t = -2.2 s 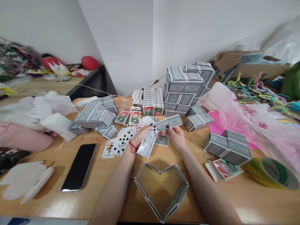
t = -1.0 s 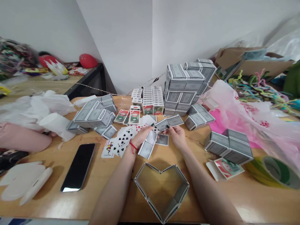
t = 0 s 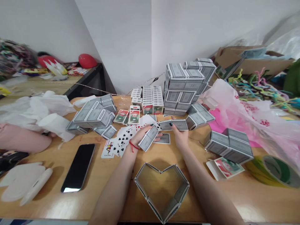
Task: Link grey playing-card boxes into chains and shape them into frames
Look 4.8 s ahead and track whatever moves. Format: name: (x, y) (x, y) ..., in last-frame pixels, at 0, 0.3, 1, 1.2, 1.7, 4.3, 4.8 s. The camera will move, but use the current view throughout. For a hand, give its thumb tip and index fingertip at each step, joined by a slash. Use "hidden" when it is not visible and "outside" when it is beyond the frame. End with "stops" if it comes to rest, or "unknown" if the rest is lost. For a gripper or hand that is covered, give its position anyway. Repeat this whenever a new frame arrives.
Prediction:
chain of linked grey cards: (173, 125) (174, 126) (173, 126) (173, 126) (172, 126) (171, 130) (170, 130)
right hand: (171, 125)/(172, 123) (172, 124)/(173, 123) (171, 125)/(171, 123) (171, 125)/(171, 124) (171, 126)/(170, 124) (163, 129)/(164, 131) (162, 131)/(161, 134)

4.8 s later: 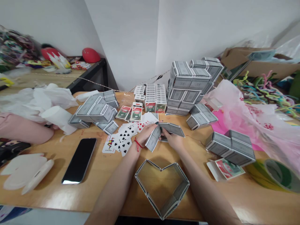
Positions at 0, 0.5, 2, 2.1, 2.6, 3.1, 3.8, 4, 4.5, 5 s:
short strip of linked grey cards: (153, 138) hidden (150, 134) (150, 134) (151, 139) (148, 133) stops
chain of linked grey cards: (172, 129) (167, 123) (162, 123) (164, 125) (165, 128) (159, 119) (160, 120) stops
right hand: (164, 129)/(163, 132) (168, 127)/(168, 122) (167, 126)/(162, 127) (166, 126)/(163, 124) (165, 128)/(163, 127) (161, 136)/(165, 125) (166, 141)/(163, 136) (166, 140)/(162, 137) (165, 141)/(162, 133) (164, 141)/(162, 133)

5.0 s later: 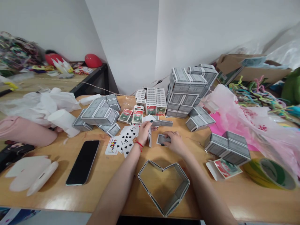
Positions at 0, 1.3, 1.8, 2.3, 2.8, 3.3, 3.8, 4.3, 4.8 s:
folded grey-backed playing card: (163, 139) (179, 129) (181, 127) (180, 128) (179, 127) (180, 127) (176, 129) (174, 132) (174, 133)
right hand: (165, 143)/(163, 135) (174, 131)/(177, 132) (175, 130)/(185, 122) (176, 131)/(183, 122) (176, 131)/(181, 123) (179, 131)/(180, 123) (178, 132)/(173, 127) (178, 133)/(171, 129) (179, 134)/(171, 130)

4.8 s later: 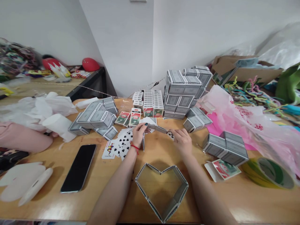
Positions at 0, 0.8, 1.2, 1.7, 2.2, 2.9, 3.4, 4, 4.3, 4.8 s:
short strip of linked grey cards: (144, 141) (142, 140) (143, 140) (145, 141) (143, 140) (150, 142) (149, 142) (151, 142) stops
folded grey-backed playing card: (171, 134) (170, 134) (170, 134) (170, 134) (172, 126) (174, 125) (174, 127) (173, 128) (172, 128) (170, 127)
left hand: (147, 125)/(148, 126) (146, 124)/(147, 125) (147, 124)/(148, 126) (149, 126)/(150, 128) (147, 125)/(149, 124) (150, 128)/(154, 126) (151, 128)/(154, 126) (152, 127)/(154, 127) stops
right hand: (177, 135)/(169, 131) (174, 134)/(169, 133) (173, 133)/(169, 132) (172, 134)/(168, 132) (176, 127)/(174, 125) (175, 126)/(174, 127) (180, 125)/(175, 127) (177, 125)/(172, 129) (175, 125)/(170, 128) (172, 127)/(168, 129)

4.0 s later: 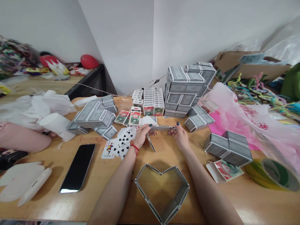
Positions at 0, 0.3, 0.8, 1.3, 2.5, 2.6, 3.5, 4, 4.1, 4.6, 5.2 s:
short strip of linked grey cards: (151, 142) (151, 142) (152, 142) (153, 140) (154, 140) (153, 141) (157, 134) (157, 136) stops
chain of linked grey cards: (161, 128) (161, 128) (160, 129) (159, 127) (160, 127) (160, 126) (163, 125) (157, 133) (156, 134) stops
folded grey-backed playing card: (174, 128) (173, 128) (171, 126) (172, 128) (171, 127) (171, 125) (176, 130) (165, 143) stops
left hand: (152, 126)/(154, 126) (152, 127)/(154, 127) (153, 127)/(154, 129) (150, 125)/(152, 127) (151, 126)/(154, 126) (151, 126)/(154, 125) (153, 128)/(153, 120) (151, 127)/(152, 120) (150, 127)/(151, 122) (150, 126)/(150, 124) (148, 123)/(150, 125)
right hand: (178, 124)/(173, 128) (176, 125)/(171, 127) (173, 126)/(169, 128) (174, 128)/(172, 129) (172, 127)/(169, 126) (174, 126)/(170, 123) (179, 133)/(175, 120) (161, 138)/(161, 135) (160, 139)/(161, 137) stops

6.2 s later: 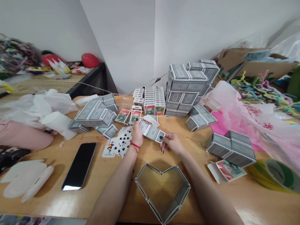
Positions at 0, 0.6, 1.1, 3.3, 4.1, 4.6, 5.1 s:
short strip of linked grey cards: (151, 132) (151, 132) (152, 132) (161, 145) (162, 160) (163, 168) (166, 166)
chain of linked grey cards: (151, 131) (151, 131) (152, 132) (161, 136) (161, 143) (160, 144) (159, 142)
folded grey-backed playing card: (160, 137) (160, 137) (161, 137) (161, 124) (159, 125) (158, 127) (157, 127)
left hand: (140, 120)/(143, 122) (140, 121)/(144, 122) (142, 121)/(145, 123) (159, 123)/(159, 120) (154, 125)/(156, 124) (154, 126)/(156, 127) (151, 126)/(155, 127)
right hand: (159, 139)/(162, 141) (160, 141)/(162, 142) (161, 140)/(163, 142) (164, 126)/(165, 124) (162, 125)/(161, 125) (163, 127)/(161, 126) (159, 125)/(159, 128)

